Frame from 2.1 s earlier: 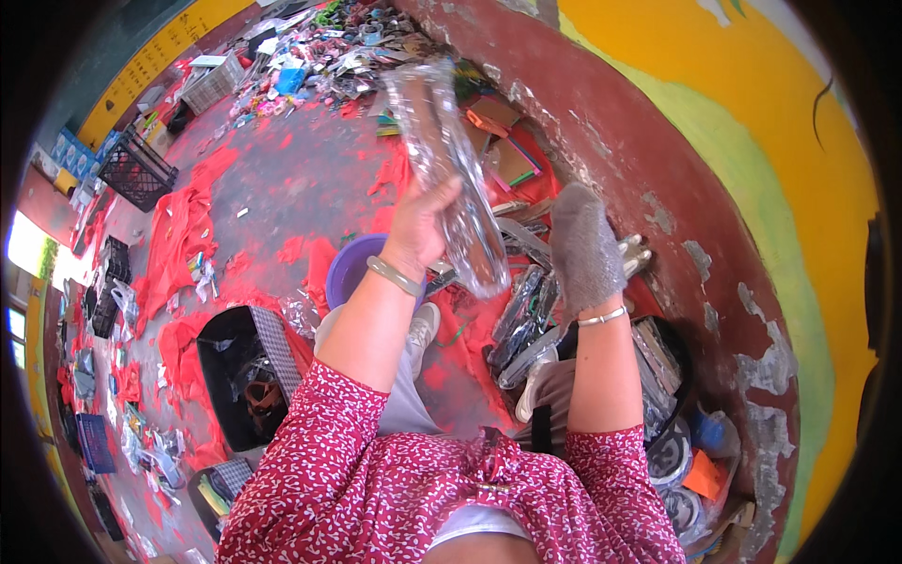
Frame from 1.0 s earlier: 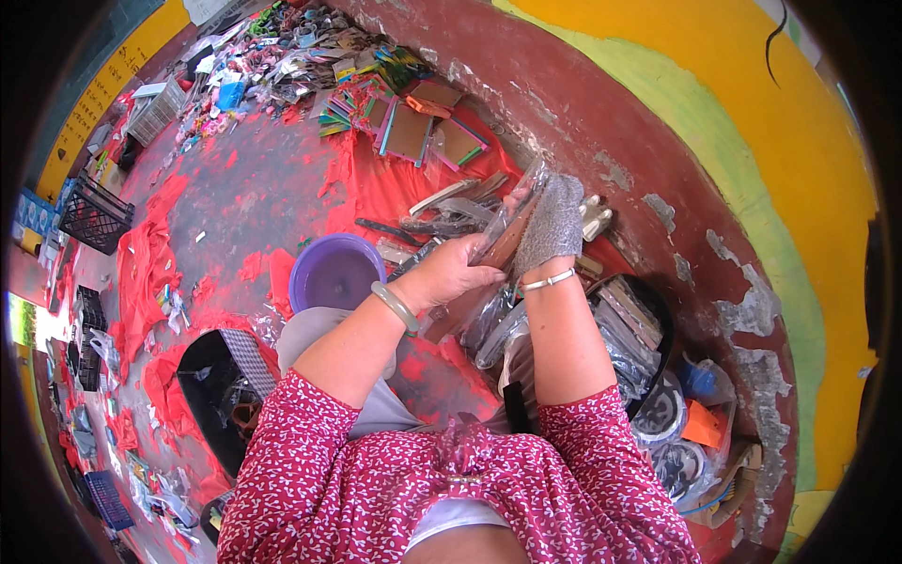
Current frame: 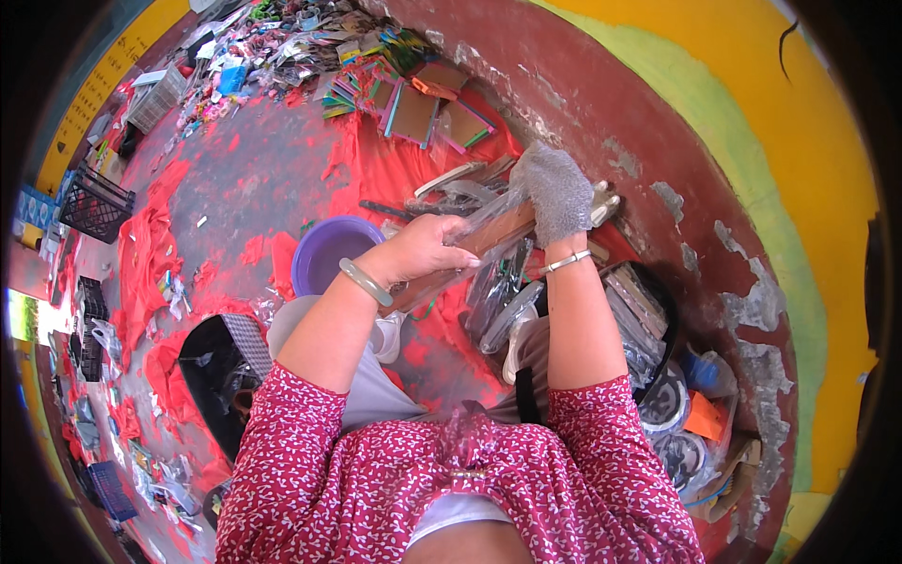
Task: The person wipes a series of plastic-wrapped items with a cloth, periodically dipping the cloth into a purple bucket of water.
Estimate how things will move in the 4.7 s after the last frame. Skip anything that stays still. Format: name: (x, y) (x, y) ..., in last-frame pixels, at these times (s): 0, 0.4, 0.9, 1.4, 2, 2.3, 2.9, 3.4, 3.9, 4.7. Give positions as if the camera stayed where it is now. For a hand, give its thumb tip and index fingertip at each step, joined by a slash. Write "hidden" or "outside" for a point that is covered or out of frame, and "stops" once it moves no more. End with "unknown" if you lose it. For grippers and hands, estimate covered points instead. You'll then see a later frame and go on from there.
brown strips in clear plastic wrap: (472, 247) (477, 264) (471, 208) (484, 229) (430, 224) (388, 202) (391, 142) (379, 137) (342, 138) (415, 136)
gray cloth: (554, 190) (614, 198) (528, 207) (523, 206) (471, 228) (483, 250) (494, 220) (490, 222) (530, 214) (519, 216)
left hand: (471, 261)/(476, 242) (457, 278)/(464, 262) (479, 221)/(484, 201) (464, 168)/(473, 179) (392, 139)/(405, 137) (325, 133)/(337, 129) (410, 149)/(423, 151) (397, 145)/(414, 143) (338, 130)/(358, 123) (458, 170)/(452, 149)
right hand: (521, 177)/(522, 166) (592, 174)/(592, 179) (504, 160)/(496, 155) (493, 179)/(502, 173) (431, 232)/(432, 228) (441, 255)/(437, 241) (463, 212)/(466, 207) (454, 208)/(462, 196) (479, 194)/(486, 196) (494, 195)/(499, 186)

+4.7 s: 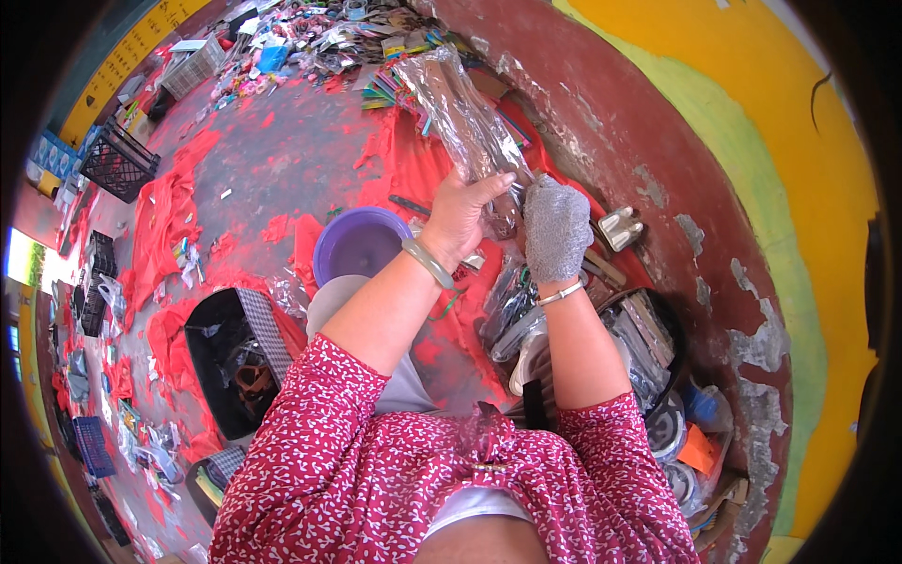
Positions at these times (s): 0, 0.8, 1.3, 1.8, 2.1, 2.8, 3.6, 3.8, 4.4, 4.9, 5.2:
brown strips in clear plastic wrap: (468, 138) (440, 143) (466, 157) (419, 146) (431, 144) (471, 150) (440, 159) (419, 150) (527, 188) (499, 248) (512, 236)
gray cloth: (555, 230) (561, 230) (575, 231) (611, 226) (567, 220) (579, 236) (592, 236) (632, 226) (603, 226) (568, 234) (579, 228)
left hand: (508, 177)/(503, 157) (459, 147)/(457, 129) (476, 152)/(476, 136) (420, 136)/(415, 125) (437, 138)/(436, 123) (497, 163)/(497, 143) (466, 154)/(459, 135) (429, 140)/(424, 127) (528, 208)/(528, 232) (525, 191)/(530, 186) (518, 182)/(516, 184)
right hand: (534, 207)/(540, 199) (530, 220)/(537, 200) (552, 194)/(552, 183) (595, 189)/(596, 188) (538, 200)/(534, 192) (566, 183)/(563, 180) (626, 191)/(624, 193) (621, 192)/(620, 191) (582, 189)/(586, 178) (539, 209)/(535, 203) (535, 205)/(538, 199)

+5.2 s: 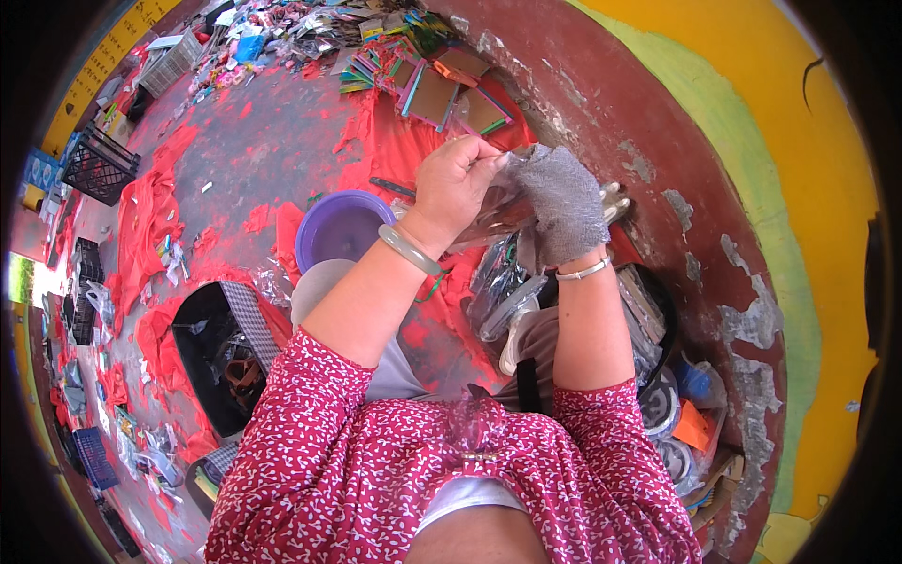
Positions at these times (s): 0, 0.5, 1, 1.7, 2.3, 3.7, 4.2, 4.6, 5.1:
brown strips in clear plastic wrap: (493, 211) (490, 211) (510, 203) (495, 238) (477, 263) (499, 242) (510, 229) (513, 237) (501, 233)
gray cloth: (564, 202) (573, 203) (574, 210) (608, 192) (570, 204) (558, 201) (572, 209) (568, 204) (577, 206)
left hand: (497, 156)/(496, 158) (496, 150)/(497, 155) (533, 219)/(531, 153) (506, 171)/(520, 149) (521, 220)/(541, 201) (513, 192)/(526, 147) (511, 197)/(530, 163) (515, 201)/(536, 172) (518, 194)/(534, 164)
right hand: (516, 179)/(519, 173) (542, 187)/(542, 176) (525, 184)/(528, 162) (574, 157)/(580, 148) (551, 177)/(558, 170) (534, 171)/(532, 153) (535, 182)/(537, 161) (540, 181)/(538, 166) (552, 180)/(562, 157)

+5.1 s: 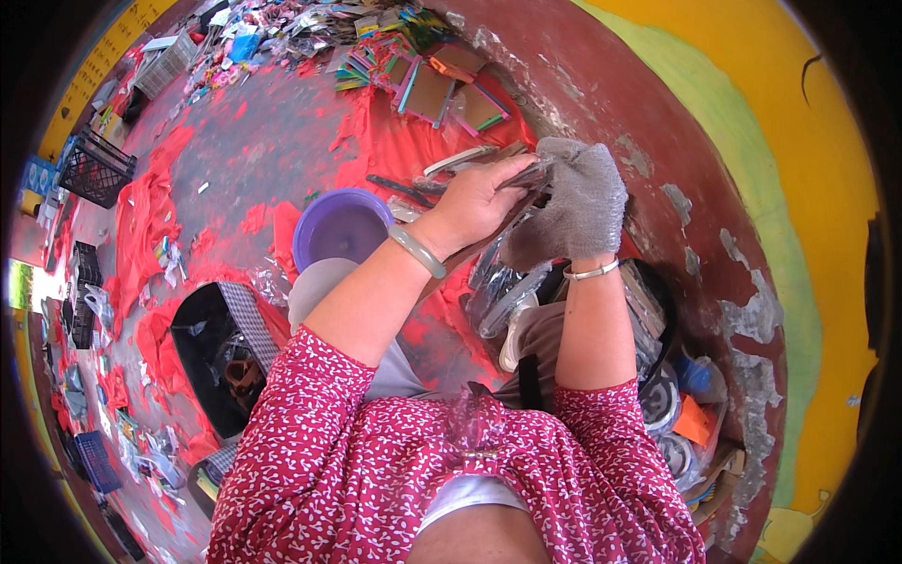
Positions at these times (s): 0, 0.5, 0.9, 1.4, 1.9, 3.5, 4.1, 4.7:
brown strips in clear plastic wrap: (500, 230) (489, 245) (509, 227) (520, 229) (519, 222) (500, 238) (491, 248) (415, 184)
gray cloth: (578, 202) (594, 195) (605, 195) (621, 196) (569, 202) (537, 194) (509, 198) (482, 238)
left hand: (518, 190)/(534, 160) (520, 192)/(539, 176) (525, 240)/(536, 215) (534, 243)/(545, 225) (534, 202)/(538, 180) (501, 141)/(508, 150) (469, 126)/(484, 128) (345, 86)/(364, 84)
right hand: (552, 176)/(562, 152) (547, 171)/(550, 157) (589, 161)/(592, 154) (616, 159)/(614, 157) (564, 138)/(544, 137) (505, 147)/(502, 150) (445, 157)/(440, 148) (446, 238)/(435, 212)

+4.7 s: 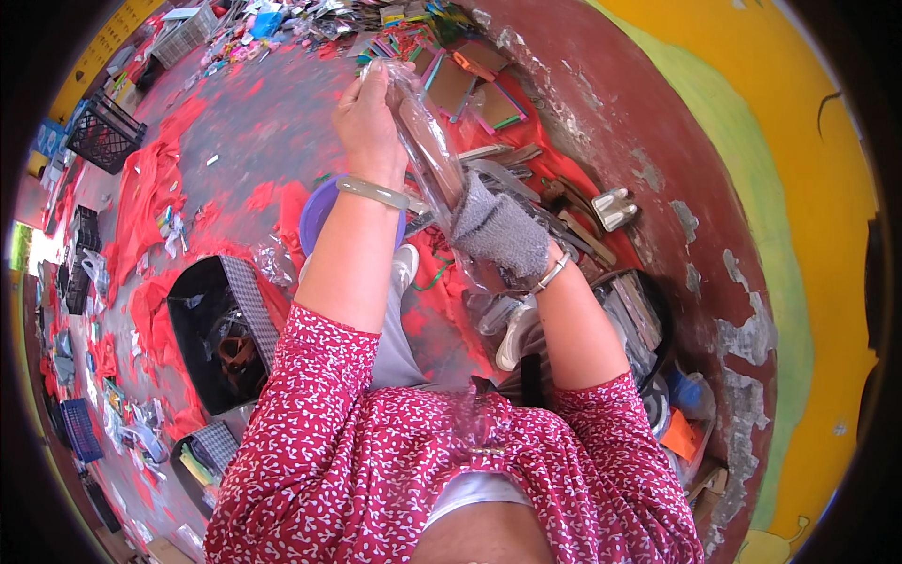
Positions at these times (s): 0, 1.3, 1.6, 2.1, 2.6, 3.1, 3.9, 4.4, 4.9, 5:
brown strips in clear plastic wrap: (441, 172) (446, 151) (438, 150) (462, 153) (445, 158) (484, 157) (465, 118) (442, 134) (369, 129) (389, 145)
gray cloth: (500, 233) (552, 231) (554, 231) (570, 233) (556, 230) (560, 221) (532, 215) (531, 217) (532, 247) (550, 261)
left hand: (383, 66)/(402, 67) (359, 65)/(371, 64) (334, 62)/(352, 72) (347, 67)/(353, 48) (358, 65)/(363, 69) (448, 104)/(448, 86) (474, 105)/(486, 109) (421, 81)/(424, 81) (323, 70)/(332, 72) (374, 77)/(388, 79)
right hand: (464, 229)/(456, 203) (512, 224)/(494, 178) (513, 225)/(496, 185) (534, 236)/(517, 186) (517, 237)/(502, 186) (523, 211)/(512, 176) (481, 199)/(480, 170) (480, 212)/(482, 199) (545, 242)/(545, 235) (562, 223)/(567, 220)

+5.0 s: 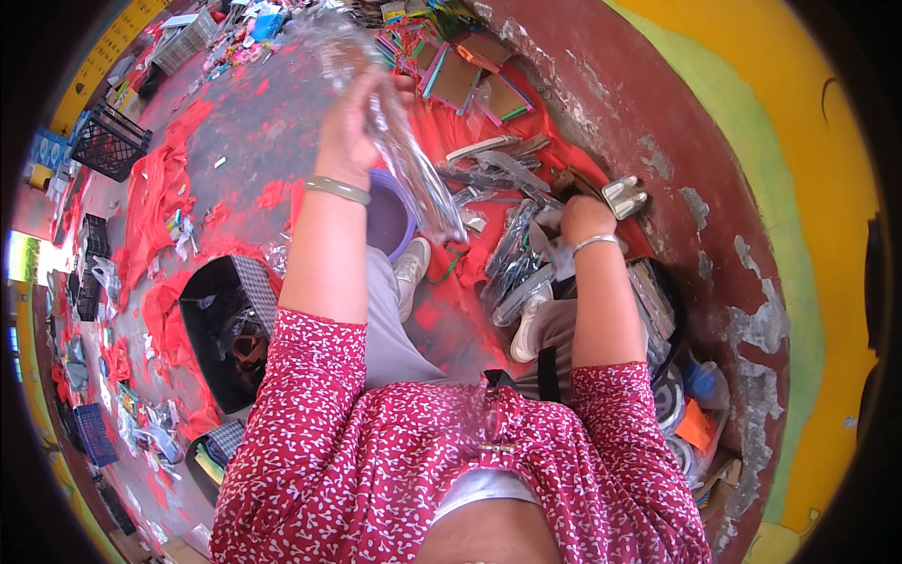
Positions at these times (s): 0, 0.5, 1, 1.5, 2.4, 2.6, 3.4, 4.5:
brown strips in clear plastic wrap: (395, 138) (493, 147) (624, 170) (598, 161) (575, 167) (574, 164) (567, 160) (572, 179)
gray cloth: (561, 250) (532, 116) (372, 88) (360, 222) (368, 226) (355, 224) (358, 224) (336, 215)
left hand: (376, 71)/(390, 74) (496, 116)/(509, 118) (322, 85)/(350, 88) (332, 213)/(340, 216) (361, 227)/(362, 227) (339, 208)/(341, 207) (379, 239)/(366, 216) (331, 208)/(326, 207)
right hand: (572, 212)/(576, 209) (524, 170)/(534, 142) (613, 193)/(607, 194) (600, 190)/(593, 195) (581, 198)/(581, 203) (579, 200)/(581, 203) (576, 194)/(577, 199) (574, 193)/(574, 199)

